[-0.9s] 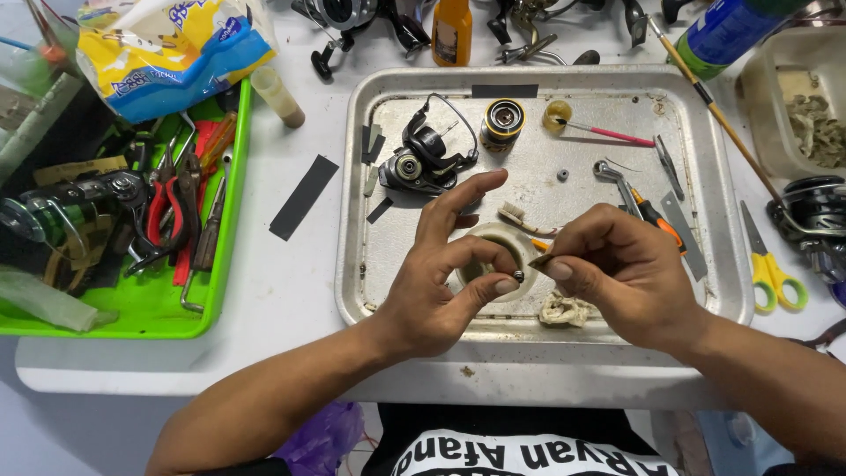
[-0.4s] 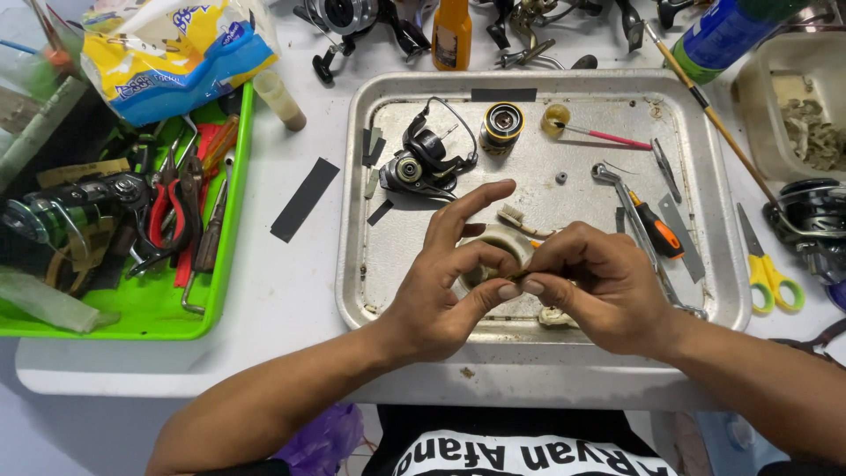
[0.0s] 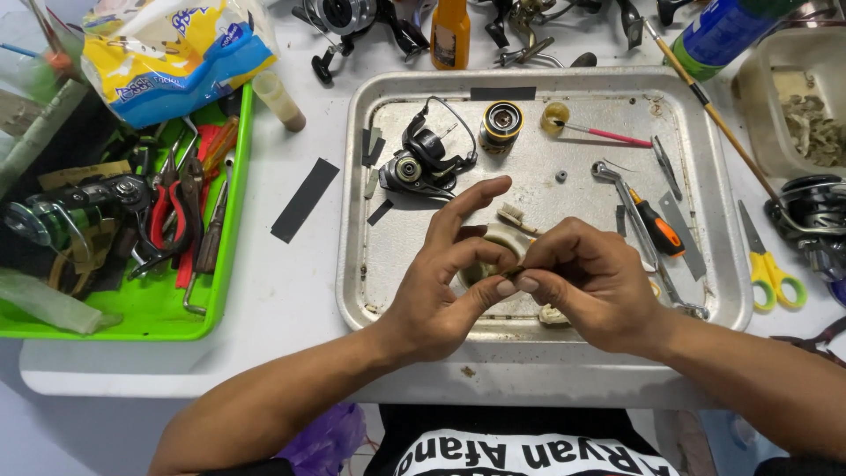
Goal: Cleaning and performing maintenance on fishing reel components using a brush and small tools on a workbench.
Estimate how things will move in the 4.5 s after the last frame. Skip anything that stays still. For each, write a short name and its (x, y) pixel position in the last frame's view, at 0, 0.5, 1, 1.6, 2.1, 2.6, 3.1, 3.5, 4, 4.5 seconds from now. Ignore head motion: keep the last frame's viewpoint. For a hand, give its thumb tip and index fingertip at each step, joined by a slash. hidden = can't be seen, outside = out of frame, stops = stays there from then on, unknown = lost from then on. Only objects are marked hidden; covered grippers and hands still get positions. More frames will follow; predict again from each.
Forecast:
small folded piece of sandpaper: (518, 271) (518, 269) (518, 268) (514, 262) (538, 261) (506, 275) (528, 265) (529, 278) stops
right hand: (526, 281)/(536, 274) (526, 280)/(539, 272) (528, 279)/(539, 271) (522, 273)/(537, 267) (547, 270)/(550, 260) (519, 282)/(528, 272) (533, 276)/(545, 267) (536, 288)/(547, 274) (534, 282)/(540, 272) (529, 277)/(538, 270)

